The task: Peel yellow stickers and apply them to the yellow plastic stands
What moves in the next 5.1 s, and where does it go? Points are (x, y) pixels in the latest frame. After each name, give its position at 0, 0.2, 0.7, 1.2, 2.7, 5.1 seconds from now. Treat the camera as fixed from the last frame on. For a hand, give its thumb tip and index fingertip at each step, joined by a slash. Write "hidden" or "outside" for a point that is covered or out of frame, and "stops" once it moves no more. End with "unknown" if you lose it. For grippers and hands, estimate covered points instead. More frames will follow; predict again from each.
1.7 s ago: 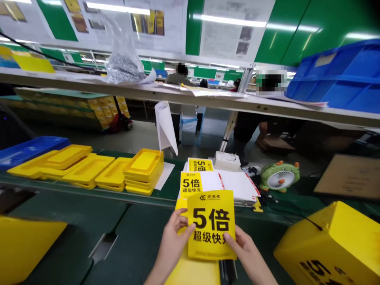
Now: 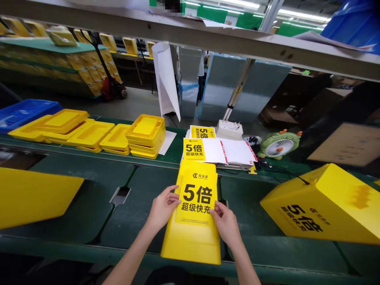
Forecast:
yellow plastic stand: (194, 215) (194, 215) (194, 215) (194, 215) (194, 215) (193, 192)
left hand: (181, 200)/(179, 188) (181, 199)/(179, 188) (181, 199)/(179, 188) (179, 202)/(170, 184) (201, 162)/(197, 151) (166, 194)/(175, 196)
right hand: (212, 207)/(210, 203) (212, 208)/(210, 204) (212, 207)/(211, 203) (212, 219)/(219, 205) (205, 190)/(210, 179) unknown

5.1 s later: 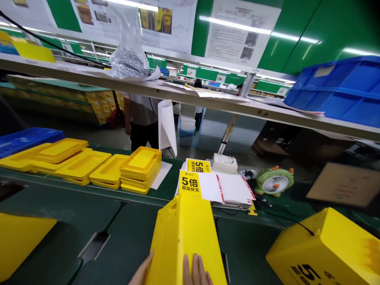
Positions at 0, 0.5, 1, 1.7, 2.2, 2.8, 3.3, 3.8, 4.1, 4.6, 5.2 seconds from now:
yellow plastic stand: (186, 245) (172, 231) (172, 277) stops
yellow printed sticker: (190, 184) (190, 184) (191, 184) (202, 181) (204, 181) (198, 178) (179, 184) (185, 226) (178, 249) stops
white backing sheet with red strip: (207, 187) (207, 187) (206, 185) (225, 180) (227, 182) (228, 188) (232, 188) stops
left hand: (154, 247)/(164, 249) (158, 214)/(157, 210) (205, 193)/(204, 190) (208, 191)/(210, 187) (209, 189)/(210, 187) (186, 172)/(185, 174) (196, 206)/(202, 202) (164, 233)/(161, 227) (157, 266)/(153, 273) (157, 270)/(152, 265) (157, 270)/(152, 264)

